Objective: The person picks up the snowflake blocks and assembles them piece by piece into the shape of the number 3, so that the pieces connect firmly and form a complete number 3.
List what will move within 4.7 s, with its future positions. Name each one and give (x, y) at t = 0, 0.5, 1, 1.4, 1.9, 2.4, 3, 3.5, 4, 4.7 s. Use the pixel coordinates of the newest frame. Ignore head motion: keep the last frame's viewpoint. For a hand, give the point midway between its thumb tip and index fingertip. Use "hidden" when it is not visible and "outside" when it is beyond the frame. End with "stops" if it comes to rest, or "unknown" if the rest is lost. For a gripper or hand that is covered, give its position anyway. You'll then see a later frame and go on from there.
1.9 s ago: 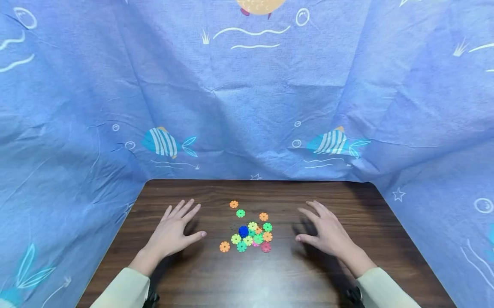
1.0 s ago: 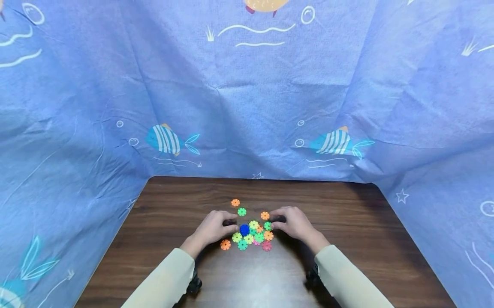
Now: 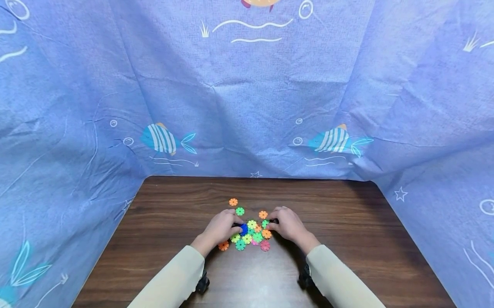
blue snowflake block: (244, 228) (245, 230) (243, 216) (244, 215) (247, 218) (250, 220) (248, 221) (231, 208) (228, 206) (233, 207)
green snowflake block: (265, 223) (265, 223) (262, 212) (258, 212) (256, 215) (258, 218) (254, 221) (238, 204) (236, 204) (241, 206)
orange snowflake block: (263, 215) (263, 215) hidden hidden hidden hidden hidden (262, 214) (262, 214) (259, 202)
left hand: (243, 229) (244, 231) (242, 218) (240, 216) (246, 220) (249, 222) (247, 222) (232, 210) (228, 208) (233, 209)
right hand: (266, 225) (266, 225) (262, 213) (258, 212) (256, 216) (258, 222) (253, 223) (262, 211) (263, 216) (261, 203)

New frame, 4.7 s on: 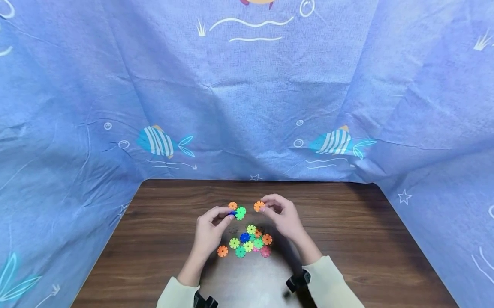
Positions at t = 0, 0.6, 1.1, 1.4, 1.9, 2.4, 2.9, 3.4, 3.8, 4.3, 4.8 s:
blue snowflake block: (232, 213) (236, 215) (237, 218) (238, 218) (242, 237) (233, 234) (228, 230) (230, 229) (231, 228) hidden hidden
green snowflake block: (241, 211) (244, 215) (245, 216) (246, 218) (248, 230) (238, 228) (231, 222) (232, 223) (233, 224) (235, 226) hidden
orange snowflake block: (259, 206) (254, 213) (254, 214) (253, 215) (252, 222) (241, 219) (233, 213) (235, 215) (237, 216) (240, 218) (241, 220)
yellow snowflake block: (251, 229) (251, 229) (251, 229) (251, 229) (251, 229) (251, 229) (250, 228) (251, 218) (250, 215) (249, 217) (249, 219)
left hand: (232, 215) (235, 216) (238, 217) (239, 218) (246, 227) (238, 223) (230, 217) (233, 217) (233, 218) (238, 220) (241, 222)
right hand: (261, 207) (256, 213) (258, 213) (256, 215) (256, 221) (256, 218) (251, 230) (252, 219) (251, 217) (251, 218) (248, 221)

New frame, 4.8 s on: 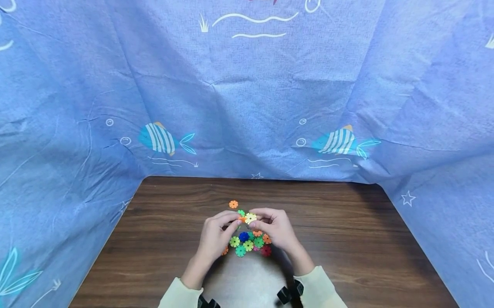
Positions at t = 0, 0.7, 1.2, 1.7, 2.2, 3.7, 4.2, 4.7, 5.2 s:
blue snowflake block: hidden (234, 231) (228, 228) (228, 229) (231, 232) (245, 247) (243, 243) stops
green snowflake block: hidden hidden (227, 221) (228, 222) (232, 226) (241, 243) (236, 238) stops
orange snowflake block: (242, 219) (236, 218) (227, 213) (229, 214) (233, 218) (239, 235) (231, 230) stops
yellow snowflake block: (250, 218) (244, 215) (231, 208) (232, 209) (238, 212) (243, 227) (233, 223) stops
brown snowflake block: hidden hidden (251, 225) (252, 225) (255, 205) (245, 219) (235, 215) stops
translucent gray snowflake block: hidden hidden hidden hidden hidden hidden (262, 226) (262, 226) (258, 209)
left hand: (242, 221) (239, 219) (227, 212) (227, 212) (233, 215) (243, 223) (233, 217) stops
right hand: (249, 220) (254, 217) (252, 223) (251, 226) (256, 207) (248, 220) (263, 220) (261, 228) (259, 212)

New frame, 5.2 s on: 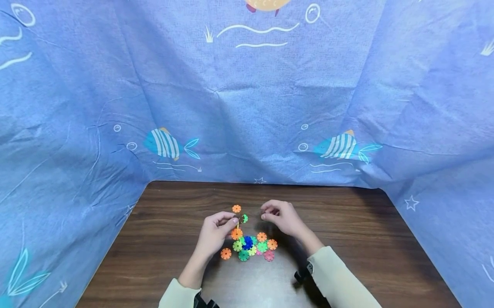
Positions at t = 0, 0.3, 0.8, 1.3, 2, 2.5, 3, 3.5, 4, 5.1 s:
blue snowflake block: (248, 246) (245, 245) (241, 243) (239, 243) (245, 242) (246, 243) (228, 235) (228, 236) (228, 238) (240, 248)
green snowflake block: (242, 241) (240, 242) hidden hidden hidden (238, 243) (223, 233) (223, 234) (224, 235) (235, 243)
orange snowflake block: (237, 234) (236, 234) (237, 234) (239, 233) (237, 235) (235, 236) (219, 227) (219, 228) (221, 229) (231, 236)
yellow snowflake block: (238, 226) (239, 227) (240, 232) (240, 233) (238, 234) (237, 234) (221, 223) (222, 225) (222, 225) (234, 229)
brown snowflake block: (241, 218) (242, 219) (244, 223) (245, 224) (245, 225) (242, 223) (223, 215) (223, 216) (224, 217) (237, 223)
translucent gray snowflake block: (261, 212) (255, 213) (253, 219) (253, 221) (252, 222) (249, 220) (227, 211) (227, 211) (230, 212) (241, 216)
green snowflake block: (245, 218) (245, 218) (245, 218) (245, 218) (245, 218) (245, 218) (245, 218) (242, 220) (244, 218) (253, 211)
left hand: (238, 221) (240, 222) (243, 224) (244, 224) (245, 225) (240, 221) (222, 212) (222, 213) (223, 215) (236, 219)
right hand: (261, 215) (257, 213) (254, 221) (252, 224) (251, 225) (250, 221) (243, 215) (241, 220) (243, 218) (255, 213)

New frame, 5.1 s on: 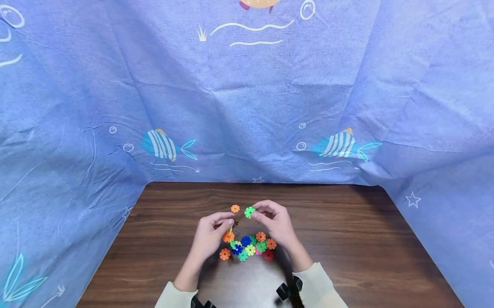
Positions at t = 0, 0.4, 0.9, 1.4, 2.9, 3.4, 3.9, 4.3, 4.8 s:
blue snowflake block: (237, 250) (239, 253) (244, 263) (236, 253) (228, 247) (241, 252) (242, 253) (241, 253) (245, 257)
green snowflake block: (232, 245) (235, 248) (239, 257) (229, 250) (220, 246) (234, 251) (235, 251) (234, 251) (238, 255)
orange snowflake block: (228, 237) (231, 241) (233, 251) (222, 247) (213, 243) (226, 247) (227, 247) (228, 247) (230, 250)
yellow snowflake block: (231, 230) (233, 233) (235, 241) (220, 239) (211, 236) (223, 239) (226, 240) (226, 240) (228, 243)
brown snowflake block: (234, 224) (236, 226) (237, 233) (220, 232) (212, 229) (223, 232) (227, 233) stops
green snowflake block: (250, 212) (249, 215) (247, 222) (225, 218) (217, 214) (229, 217) (234, 219) (235, 220) (237, 222)
orange snowflake block: (235, 209) (235, 209) (235, 209) (235, 209) (238, 204) (249, 211) (245, 218) stops
left hand: (234, 221) (236, 223) (237, 228) (225, 220) (215, 217) (226, 220) (232, 222) (232, 222) (236, 223)
right hand: (252, 214) (250, 215) (250, 219) (237, 204) (235, 205) (249, 213) (246, 219) (246, 218) (245, 222)

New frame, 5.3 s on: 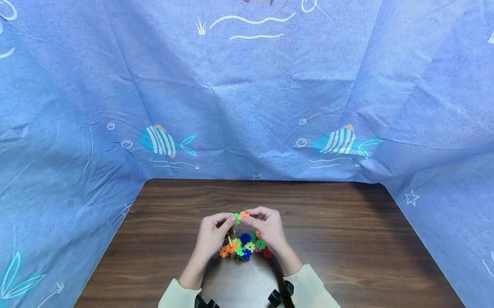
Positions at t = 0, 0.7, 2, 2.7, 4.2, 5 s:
blue snowflake block: (246, 254) (253, 240) (245, 254) (247, 259) (239, 245) (244, 245)
green snowflake block: (239, 251) (245, 240) (238, 253) (240, 256) (230, 246) (236, 248)
orange snowflake block: (232, 246) (236, 240) (230, 248) (233, 251) (221, 247) (227, 249)
yellow snowflake block: (230, 240) (230, 234) (227, 242) (230, 244) (215, 243) (222, 245)
brown snowflake block: (231, 233) (223, 229) (225, 235) (227, 237) (210, 237) (217, 239)
translucent gray snowflake block: hidden (226, 222) (229, 229) (233, 232) hidden hidden
green snowflake block: (238, 218) (225, 211) (231, 218) (234, 221) (212, 223) (217, 226)
orange snowflake block: (244, 215) (230, 204) (239, 215) (241, 217) (216, 217) (222, 219)
orange snowflake block: (259, 234) (259, 234) (255, 207) (249, 214) (220, 209) (226, 213)
orange snowflake block: (270, 243) (270, 243) (270, 243) (270, 243) (271, 243) (251, 213)
left hand: (237, 220) (222, 213) (230, 219) (234, 221) (217, 212) (223, 215)
right hand: (243, 217) (259, 224) (256, 210) (250, 214) (274, 245) (251, 216)

